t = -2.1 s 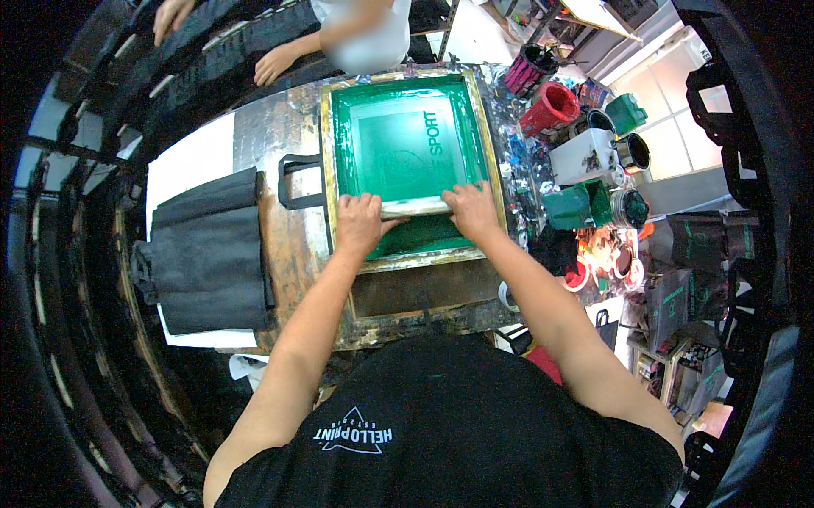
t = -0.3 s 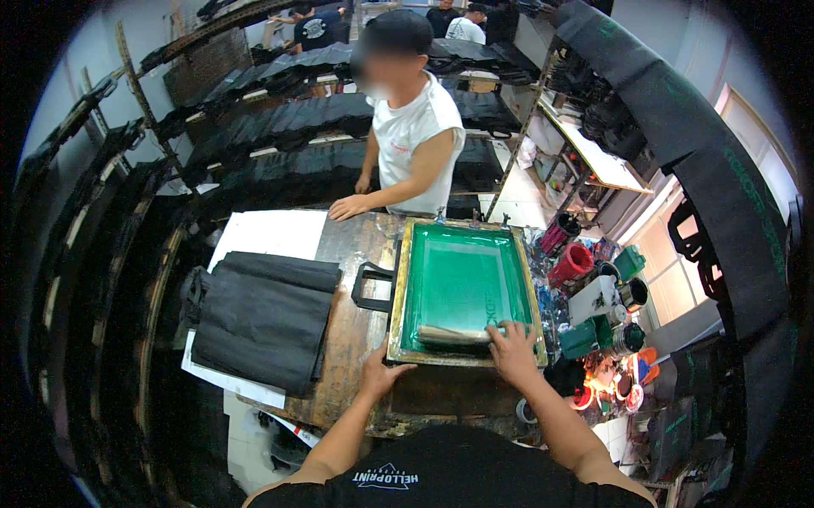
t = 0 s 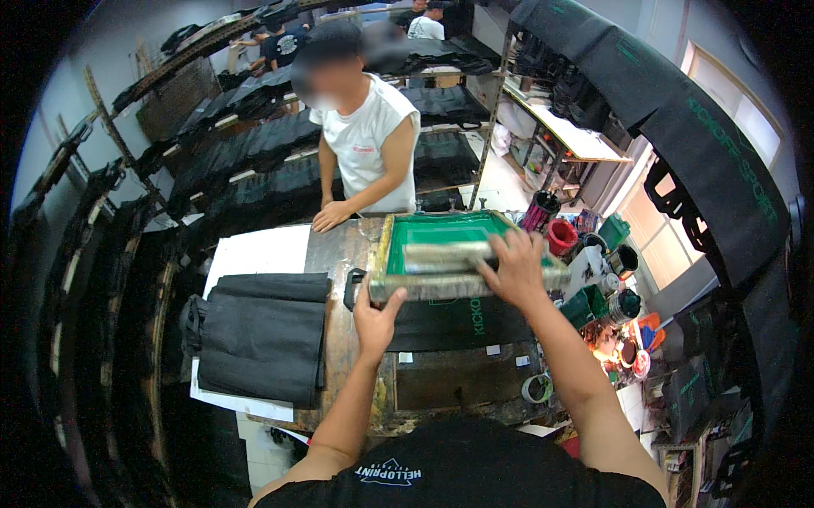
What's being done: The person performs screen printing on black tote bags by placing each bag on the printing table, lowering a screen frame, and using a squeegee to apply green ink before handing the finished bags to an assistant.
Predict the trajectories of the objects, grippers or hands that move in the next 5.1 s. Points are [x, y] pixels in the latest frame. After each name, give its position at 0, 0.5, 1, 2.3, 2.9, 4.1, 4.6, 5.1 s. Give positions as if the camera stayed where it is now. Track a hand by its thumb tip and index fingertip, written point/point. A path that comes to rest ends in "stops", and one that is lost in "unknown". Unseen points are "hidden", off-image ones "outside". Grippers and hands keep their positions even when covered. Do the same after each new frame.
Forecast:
wooden squeegee: [455, 254] [452, 193] [453, 190] [461, 195] stops
green screen printing frame: [460, 251] [462, 219] stops
black tote bag: [445, 317] [445, 317] [460, 282] [278, 234] [278, 234] hidden hidden hidden
black tote bag: [262, 335] [262, 335] [262, 335] [262, 335] [265, 336] [404, 302] [435, 294] [397, 292]
left hand: [406, 294]/[378, 273] [397, 349]/[369, 328] [391, 343]/[373, 325] [294, 370]/[270, 356] [303, 378]/[281, 361] [452, 311]/[448, 298] [471, 305]/[459, 293] outside
right hand: [480, 263]/[493, 240] [472, 195]/[495, 185] [472, 189]/[494, 181] [478, 197]/[495, 184] [480, 191]/[497, 182] [471, 188]/[489, 177] [476, 189]/[495, 179] [478, 189]/[497, 180]

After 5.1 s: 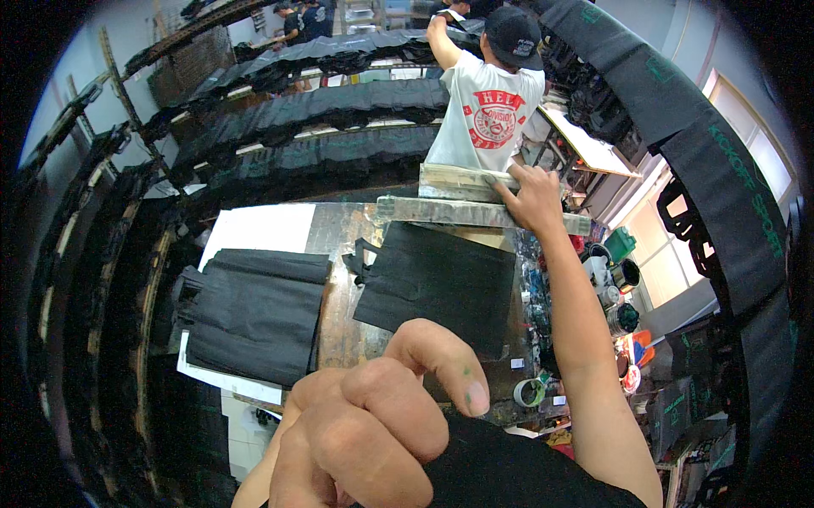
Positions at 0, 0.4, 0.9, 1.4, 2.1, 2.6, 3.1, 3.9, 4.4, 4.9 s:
wooden squeegee: [477, 184] [470, 185] [475, 183] [476, 175] [474, 174] [471, 172] [468, 256] [453, 329] [443, 266] [433, 228]
green screen printing frame: [478, 212] [473, 213] [479, 213] [477, 208] [478, 209] [471, 205] [463, 255] [458, 283] [455, 283] [451, 290]
black tote bag: [438, 287] [438, 287] [438, 287] [443, 287] [447, 290] [449, 292] [365, 280] stops
left hand: outside outside [470, 324]/[470, 336] [453, 369]/[449, 338] unknown
right hand: [492, 186]/[512, 178] [491, 185]/[509, 178] [497, 184]/[516, 179] [488, 173]/[507, 159] [484, 160]/[510, 166] [490, 172]/[507, 161] [492, 271]/[503, 246] [486, 335]/[481, 315] [472, 269]/[466, 254] [456, 228]/[448, 212]

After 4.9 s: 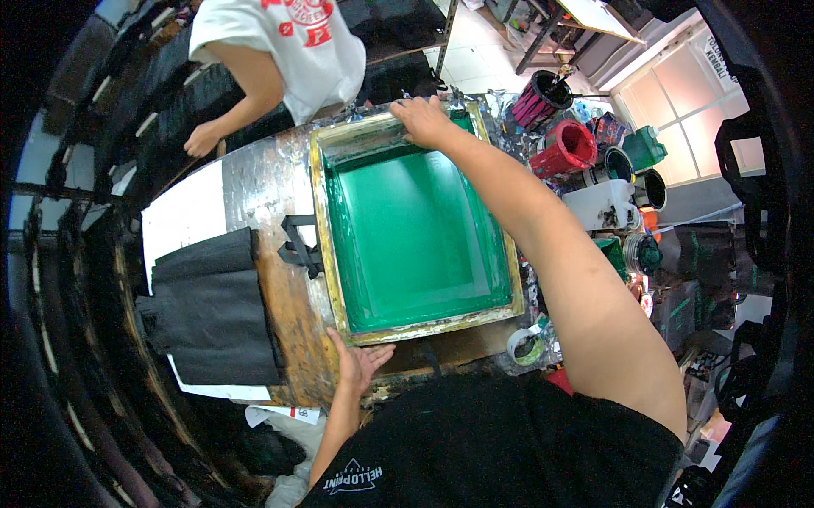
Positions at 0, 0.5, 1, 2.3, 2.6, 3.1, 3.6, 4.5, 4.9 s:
wooden squeegee: [375, 137] [381, 125] [398, 126] [428, 287] [429, 286] [421, 306] [419, 307] [370, 115] [364, 103]
green screen printing frame: [415, 226] [416, 225] [416, 225] [416, 225] [416, 225] [416, 225] [422, 222] [413, 134] [414, 130]
black tote bag: [301, 245] [301, 245] [301, 245] [301, 245] [301, 245] [301, 245] [301, 245] [414, 231] [390, 252]
left hand: [332, 327]/[373, 332] [356, 214]/[341, 206] [376, 138]/[349, 131] [407, 303]/[384, 298] [411, 306]/[386, 297] [369, 334]/[334, 306] [362, 327]/[334, 305] [364, 293]/[328, 272] [299, 259]/[290, 244]
right hand: [410, 130]/[393, 111] [419, 118]/[408, 105] [437, 129]/[427, 115] [475, 286]/[467, 274] [473, 290]/[466, 272] [456, 313]/[437, 296] [457, 313]/[443, 292] [396, 115]/[451, 81] [386, 100]/[443, 81]

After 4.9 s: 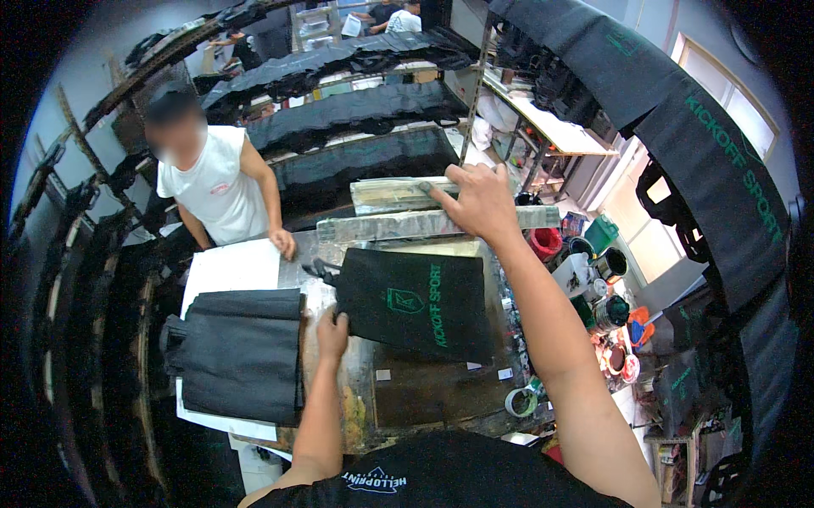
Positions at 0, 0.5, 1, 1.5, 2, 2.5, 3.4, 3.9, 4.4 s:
wooden squeegee: [415, 194] [426, 200] [418, 199] [418, 199] [419, 201] [418, 201] [411, 191] [418, 201] [432, 322]
green screen printing frame: [432, 226] [441, 225] [438, 224] [436, 224] [435, 228] [436, 229] [423, 222] [429, 231] [433, 299]
black tote bag: [413, 302] [300, 309] [258, 279] [258, 279] [258, 279] [258, 279] hidden hidden hidden
black tote bag: [240, 354] [240, 354] [240, 354] [240, 354] [249, 348] [409, 313] [366, 309] [338, 306] [338, 306]
left hand: [337, 318]/[331, 307] [224, 331]/[207, 332] [279, 401]/[253, 387] [275, 402]/[256, 389] [281, 377]/[278, 370] [462, 330]/[441, 315] unknown
right hand: [426, 192]/[450, 187] [435, 200]/[456, 190] [435, 199]/[458, 191] [433, 198]/[458, 191] [434, 199]/[458, 191] [433, 200]/[452, 188] [412, 175]/[448, 179] [430, 199]/[449, 185] [466, 325]/[456, 302]

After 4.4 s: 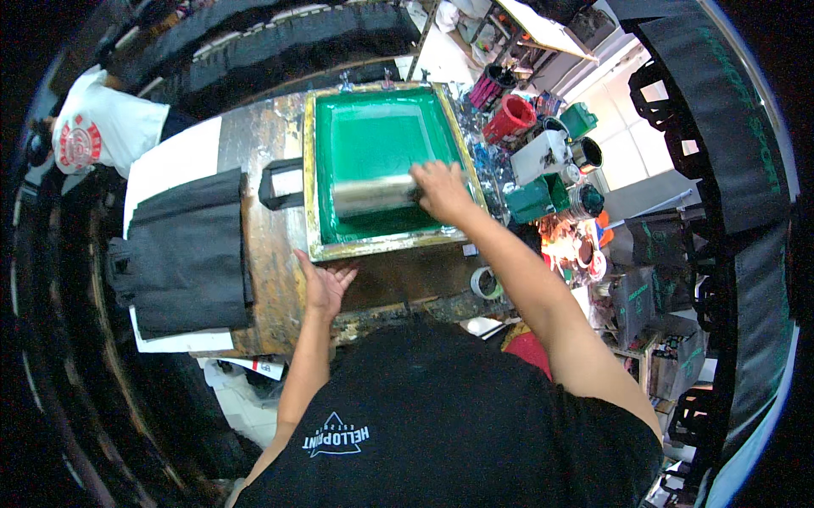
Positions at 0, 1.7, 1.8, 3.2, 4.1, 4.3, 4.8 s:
wooden squeegee: [388, 194] [366, 107] [366, 107] [375, 133] [390, 229] [395, 231] [377, 228]
left hand: [293, 251]/[327, 246] [296, 270]/[332, 269] [296, 269]/[333, 270] [364, 144]/[338, 136] [374, 251]/[352, 237] [382, 248]/[355, 234] [375, 249]/[353, 218]
right hand: [426, 198]/[416, 172] [393, 111]/[383, 86] [392, 110]/[382, 87] [412, 136]/[407, 127] [430, 236]/[423, 224] [429, 233]/[424, 221] [401, 237]/[393, 221]

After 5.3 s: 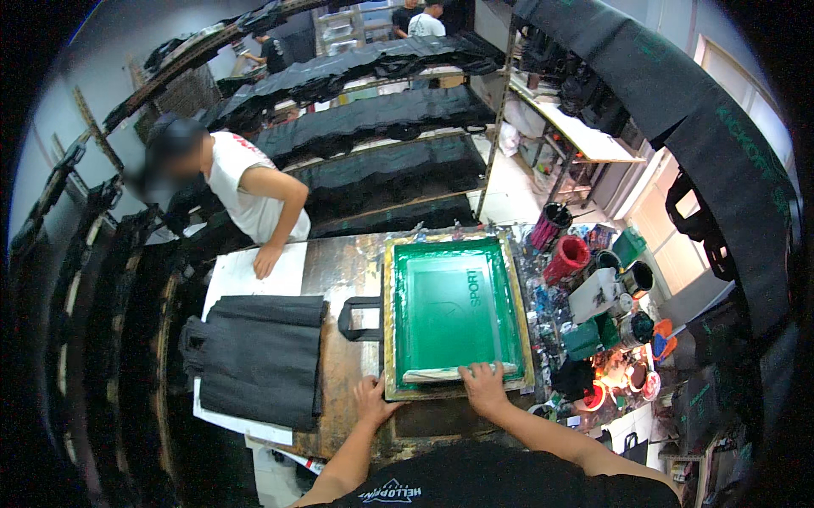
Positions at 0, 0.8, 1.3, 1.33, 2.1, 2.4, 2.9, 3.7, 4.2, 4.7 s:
wooden squeegee: [455, 373] [445, 301] [451, 220] [452, 219] [447, 211] [437, 212] [451, 216] [445, 207] [453, 208] [445, 202]
green screen printing frame: [455, 314] [462, 284] [469, 247] [471, 246] [462, 242] [456, 240] [469, 243] [463, 232] [469, 234] [460, 230]
black tote bag: [360, 319] [360, 319] [360, 319] [460, 318] [386, 320] [320, 316] [290, 288] [290, 288] [290, 288] hidden
black tote bag: [261, 358] [261, 358] [261, 358] [261, 358] [261, 358] [261, 358] [261, 358] [252, 354] [384, 327] [422, 318]
left hand: [407, 402]/[386, 372] [395, 334]/[367, 310] [402, 365]/[366, 350] [404, 367]/[369, 353] [298, 316]/[294, 305] [231, 340]/[219, 344] [294, 406]/[271, 387] [266, 385]/[263, 378] [440, 343]/[427, 326] [456, 393]/[449, 359]
right hand: [469, 382]/[463, 369] [467, 309]/[477, 285] [455, 225]/[479, 208] [457, 222]/[481, 207] [454, 212]/[481, 198] [447, 215]/[470, 200] [458, 218]/[482, 206] [457, 208]/[480, 196] [459, 209]/[481, 195] [451, 203]/[475, 183]

